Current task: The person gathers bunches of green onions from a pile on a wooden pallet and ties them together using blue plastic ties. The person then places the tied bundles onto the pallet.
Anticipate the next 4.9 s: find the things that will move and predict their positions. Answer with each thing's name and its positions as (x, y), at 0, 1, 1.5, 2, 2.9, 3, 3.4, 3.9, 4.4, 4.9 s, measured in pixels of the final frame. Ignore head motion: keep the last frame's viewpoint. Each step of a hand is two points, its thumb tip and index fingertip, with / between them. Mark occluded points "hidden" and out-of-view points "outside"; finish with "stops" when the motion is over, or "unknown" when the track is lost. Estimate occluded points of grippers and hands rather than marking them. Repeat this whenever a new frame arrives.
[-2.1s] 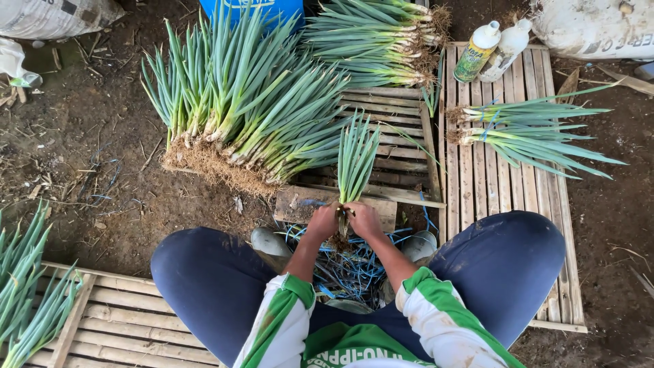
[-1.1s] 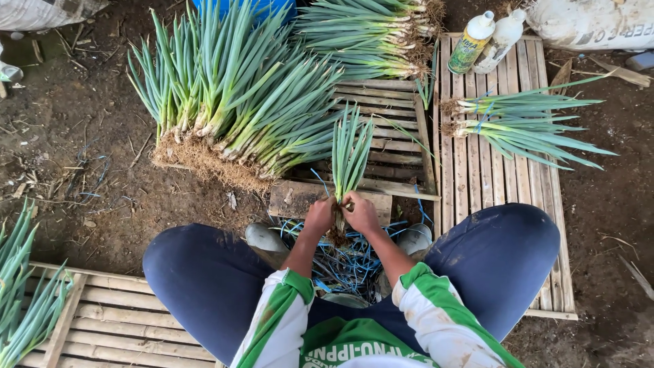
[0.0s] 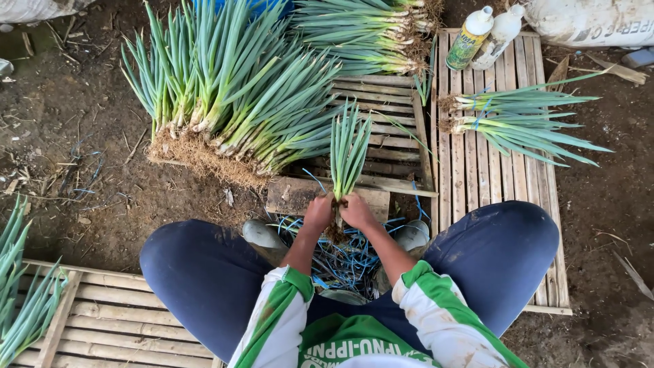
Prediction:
bunch of green onions: (345, 169) (346, 169) (345, 169) (346, 168) (348, 168) (347, 170) (349, 169) (347, 167) (349, 167) (361, 171)
blue plastic tie: (325, 190) (325, 190) (324, 190) (322, 191) (339, 205) (339, 206) (345, 203) (344, 200) (347, 201) (365, 200)
left hand: (331, 208)/(334, 206) (331, 204)/(332, 205) (329, 204)/(330, 205) (326, 206)/(327, 209) (322, 204)/(322, 214) (322, 204)/(322, 215) (323, 199)/(327, 205) (330, 195)/(333, 194) (329, 195)/(333, 199) (351, 198)/(355, 203)
right hand: (338, 207)/(338, 209) (340, 206)/(340, 201) (341, 202)/(341, 201) (348, 206)/(343, 204) (348, 203)/(345, 205) (347, 204)/(344, 204) (342, 201)/(341, 202) (340, 201)/(343, 201) (349, 200)/(354, 199) (369, 202)/(373, 201)

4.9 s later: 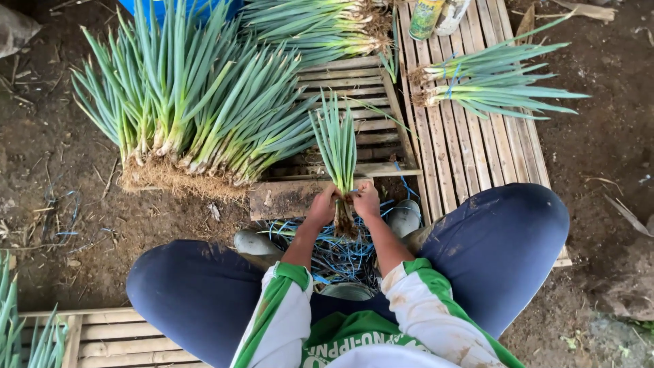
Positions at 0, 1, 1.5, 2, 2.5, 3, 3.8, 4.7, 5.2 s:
blue plastic tie: (349, 192) (341, 193) (343, 192) (345, 193) (345, 193) (347, 194) (342, 193) (336, 193) (336, 195)
left hand: (334, 194)/(339, 198) (327, 199)/(334, 199) (328, 201)/(333, 205) (321, 211)/(324, 192) (319, 187)/(318, 192) (325, 195)/(333, 196) (329, 200)/(336, 200) (333, 196)/(335, 187) (330, 197)/(335, 187)
right hand: (355, 193)/(359, 191) (343, 190)/(349, 190) (345, 189)/(351, 191) (345, 195)/(354, 193) (345, 196)/(353, 194) (348, 196)/(354, 195) (345, 195)/(353, 192) (341, 193)/(338, 189) (341, 193)/(337, 191)

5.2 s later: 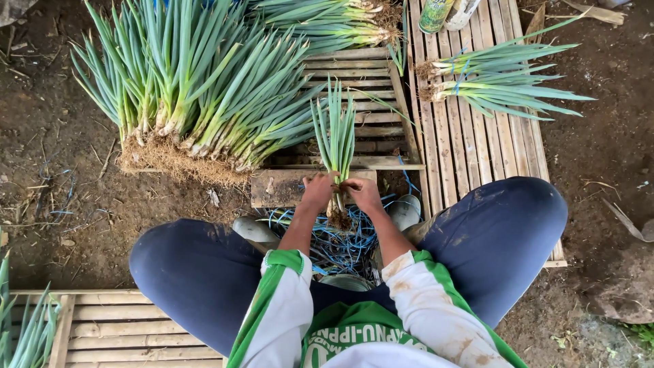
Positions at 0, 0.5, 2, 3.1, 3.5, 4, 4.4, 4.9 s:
left hand: (332, 188)/(338, 178) (332, 190)/(338, 182) (337, 186)/(337, 188) (336, 187)/(336, 190) (334, 188)/(336, 191) (331, 184)/(331, 186) (326, 187)/(325, 186) (323, 187)/(322, 188)

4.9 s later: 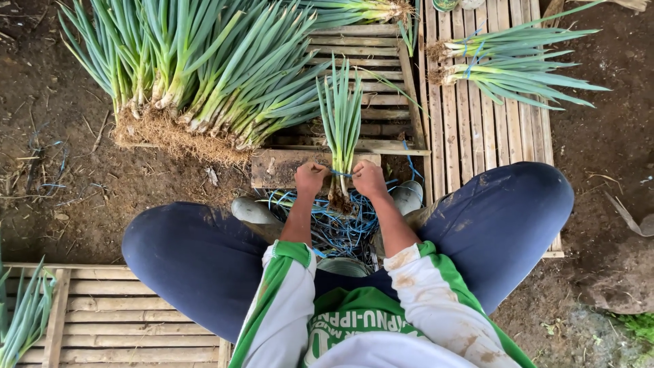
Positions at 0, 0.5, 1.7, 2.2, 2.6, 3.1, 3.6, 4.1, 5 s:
bunch of green onions: (342, 137) (343, 137) (382, 105) (521, 61) (524, 38) (510, 57) stops
blue plastic tie: (340, 173) (340, 173) (370, 145) (489, 57) (507, 31) (479, 54) stops
left hand: (325, 170)/(324, 170) (323, 170)/(325, 174) (347, 135)/(348, 124) (349, 122)/(348, 109) (341, 121)/(336, 109) (319, 122)/(317, 115) (305, 121)/(301, 109) (322, 128)/(324, 114) (320, 137)/(319, 123)
right hand: (355, 174)/(354, 171) (358, 174)/(361, 181) (361, 140)/(369, 140) (490, 42)/(501, 68) (509, 16)/(514, 49) (458, 60)/(466, 71) (376, 130)/(382, 121) (368, 149)/(371, 135) (386, 197)/(389, 190)

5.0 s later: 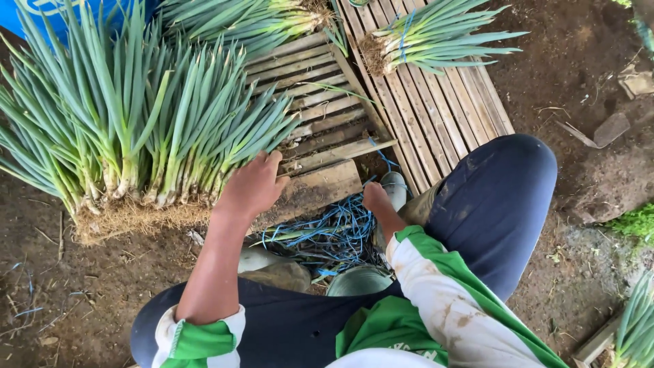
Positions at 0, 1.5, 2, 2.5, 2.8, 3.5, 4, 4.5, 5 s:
blue plastic tie: hidden (291, 147) (291, 156) (292, 157) (288, 153) (268, 147) (245, 134) (287, 119) (300, 134)
left hand: (285, 178)/(279, 163) (281, 151)/(289, 146) (277, 156)/(284, 153) (258, 163)/(263, 161) (237, 154)/(244, 155) (175, 153)/(180, 151) (142, 154)/(156, 156) (211, 177)/(212, 176) (306, 147)/(301, 142)
right hand: (366, 198)/(367, 190) (297, 147)/(293, 148) (300, 148)/(297, 155) (299, 152)/(302, 161) (299, 147)/(304, 156) (309, 141)/(310, 145) (318, 115)/(318, 119) (330, 85)/(333, 84) (301, 135)/(301, 136)

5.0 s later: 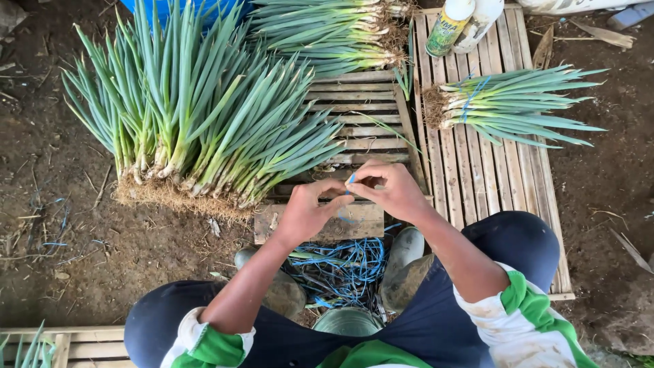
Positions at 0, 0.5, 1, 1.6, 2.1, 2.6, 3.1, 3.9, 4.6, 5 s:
blue plastic tie: (350, 182) (346, 187) (356, 192) (350, 189) (362, 178) (373, 172) (412, 147) (461, 98) (435, 97) (433, 99)
left hand: (352, 197)/(348, 188) (347, 189)/(351, 190) (349, 200)/(356, 203) (343, 195)/(349, 196) (347, 197)/(354, 197) (348, 203)/(353, 204) (348, 207)/(352, 205) (266, 183)/(244, 192) (184, 167)/(155, 153) (170, 169)/(162, 156)
right hand: (351, 184)/(350, 183) (352, 183)/(349, 173) (364, 161)/(367, 173) (344, 197)/(343, 191) (356, 172)/(354, 177) (381, 152)/(380, 161) (442, 112)/(436, 121) (454, 95)/(448, 108) (422, 101)/(419, 111) (421, 103)/(418, 111)

